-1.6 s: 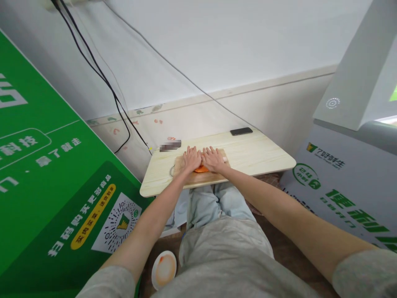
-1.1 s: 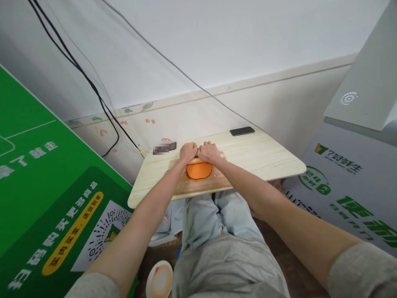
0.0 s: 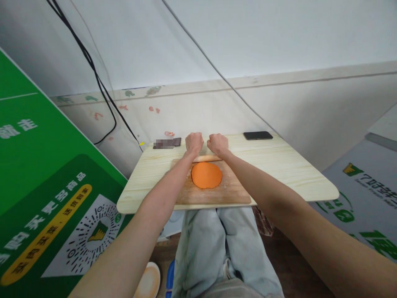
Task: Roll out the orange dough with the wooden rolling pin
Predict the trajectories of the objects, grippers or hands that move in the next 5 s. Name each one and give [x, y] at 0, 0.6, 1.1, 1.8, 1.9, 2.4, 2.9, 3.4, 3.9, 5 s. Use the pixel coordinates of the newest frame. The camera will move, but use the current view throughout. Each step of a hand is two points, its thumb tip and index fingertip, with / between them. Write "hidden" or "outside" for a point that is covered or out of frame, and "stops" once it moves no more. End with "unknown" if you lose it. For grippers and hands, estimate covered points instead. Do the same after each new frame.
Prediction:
wooden rolling pin: [207, 158] [207, 163] [208, 168] [209, 177] [207, 176] [212, 171] [208, 164] [220, 156] [220, 156] [208, 171]
left hand: [199, 137]/[199, 138] [196, 138]/[198, 142] [201, 155]/[198, 151] [202, 168]/[204, 160] [194, 163]/[197, 161] [199, 168]/[198, 159] [205, 173]/[198, 156] [213, 188]/[205, 160] [213, 189]/[207, 162] [190, 165]/[194, 166]
right hand: [211, 140]/[211, 141] [212, 144]/[213, 145] [215, 160]/[215, 158] [219, 173]/[213, 166] [219, 173]/[211, 166] [220, 172]/[213, 165] [224, 166]/[217, 159] [234, 161]/[230, 155] [233, 161]/[229, 156] [220, 163]/[223, 165]

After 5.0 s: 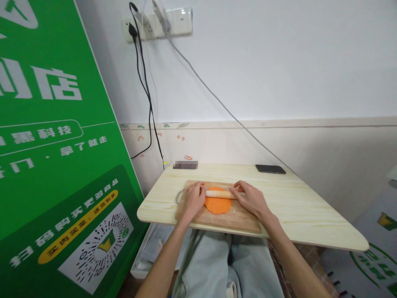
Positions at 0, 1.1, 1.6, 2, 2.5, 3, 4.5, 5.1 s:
wooden rolling pin: [219, 194] [216, 195] [217, 201] [217, 207] [217, 194] [217, 206] [219, 212] [218, 205]
left hand: [204, 185]/[207, 187] [209, 182]/[209, 176] [207, 192]/[208, 185] [206, 199]/[206, 190] [210, 182]/[208, 174] [206, 199]/[205, 188] [208, 207]/[207, 195] [209, 198]/[207, 187]
right hand: [231, 187]/[234, 190] [226, 186]/[224, 175] [227, 192]/[226, 186] [228, 202]/[227, 192] [227, 185]/[226, 179] [229, 200]/[228, 193] [230, 211]/[229, 197] [227, 200]/[227, 190]

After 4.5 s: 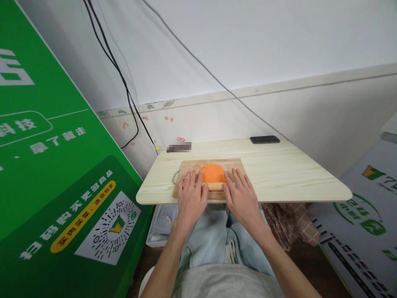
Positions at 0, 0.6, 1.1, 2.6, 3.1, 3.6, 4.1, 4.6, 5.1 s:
wooden rolling pin: [215, 187] [213, 181] [212, 167] [213, 175] [213, 163] [213, 163] [214, 167] [213, 167] [214, 162]
left hand: [204, 184]/[202, 173] [204, 176]/[202, 165] [202, 156]/[201, 153] [205, 164]/[205, 160] [204, 149]/[205, 151] [204, 151]/[204, 153] [208, 155]/[207, 153] [207, 154]/[206, 152] [205, 148]/[203, 150]
right hand: [225, 185]/[224, 172] [222, 175]/[222, 166] [218, 154]/[220, 155] [222, 168]/[224, 156] [220, 151]/[221, 151] [218, 150]/[221, 149] [219, 156]/[219, 150] [221, 154]/[222, 153] [220, 147]/[221, 150]

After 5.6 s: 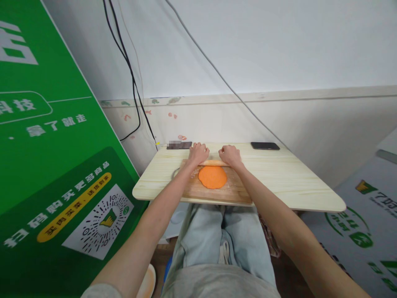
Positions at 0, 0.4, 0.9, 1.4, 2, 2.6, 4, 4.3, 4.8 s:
wooden rolling pin: [213, 163] [213, 162] [212, 162] [213, 165] [213, 164] [213, 162] [213, 177] [213, 169] [213, 170]
left hand: [205, 148]/[204, 150] [204, 147]/[204, 149] [205, 148]/[205, 150] [205, 151]/[204, 153] [205, 151]/[204, 153] [204, 149]/[204, 152] [207, 175]/[206, 165] [206, 160]/[204, 153] [207, 163]/[207, 156]
right hand: [222, 150]/[222, 152] [222, 149]/[221, 151] [222, 149]/[221, 152] [221, 154]/[223, 156] [220, 153]/[223, 155] [220, 149]/[221, 152] [220, 174]/[221, 165] [218, 160]/[218, 154] [217, 162]/[217, 159]

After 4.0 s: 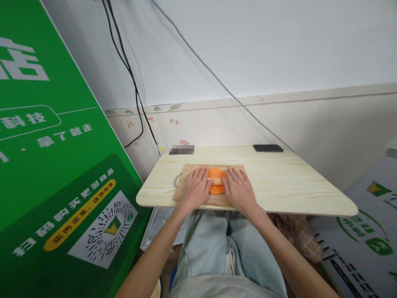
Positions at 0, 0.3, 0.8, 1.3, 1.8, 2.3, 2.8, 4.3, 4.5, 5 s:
wooden rolling pin: [216, 181] [216, 173] [216, 174] [215, 177] [212, 177] [215, 177] [217, 178] [213, 161] [213, 164] [214, 167]
left hand: [210, 179]/[209, 170] [209, 164]/[207, 157] [209, 167]/[210, 160] [212, 168]/[214, 170] [213, 169]/[216, 169] [214, 169]/[217, 172] [217, 171]/[216, 178] [209, 159]/[209, 160] [210, 163]/[209, 164] [209, 168]/[208, 166]
right hand: [223, 178]/[223, 169] [220, 164]/[221, 157] [220, 166]/[219, 163] [218, 181]/[218, 173] [218, 181]/[219, 174] [218, 181]/[219, 176] [219, 181]/[219, 174] [219, 163]/[213, 158] [221, 165]/[213, 161] [222, 168]/[214, 164]

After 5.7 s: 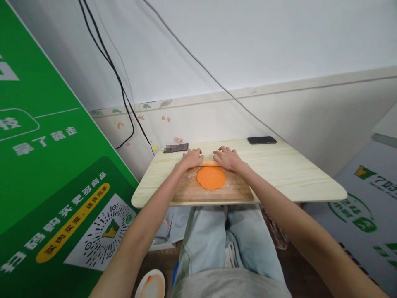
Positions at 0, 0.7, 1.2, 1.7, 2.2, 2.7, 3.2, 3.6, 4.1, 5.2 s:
wooden rolling pin: [210, 163] [210, 166] [209, 166] [209, 163] [210, 165] [209, 172] [209, 167] [209, 162] [208, 163] [209, 154]
left hand: [201, 154]/[201, 154] [200, 162]/[198, 156] [199, 161]/[198, 154] [199, 156]/[198, 149] [199, 159]/[200, 154] [200, 172]/[201, 162] [201, 162]/[201, 154] [199, 155]/[198, 148] [200, 157]/[200, 150] [188, 158]/[189, 154]
right hand: [215, 156]/[214, 153] [216, 159]/[215, 156] [216, 159]/[215, 154] [215, 155]/[213, 148] [215, 157]/[214, 154] [216, 170]/[215, 161] [215, 160]/[214, 157] [214, 154]/[213, 152] [215, 156]/[214, 154] [215, 159]/[217, 157]

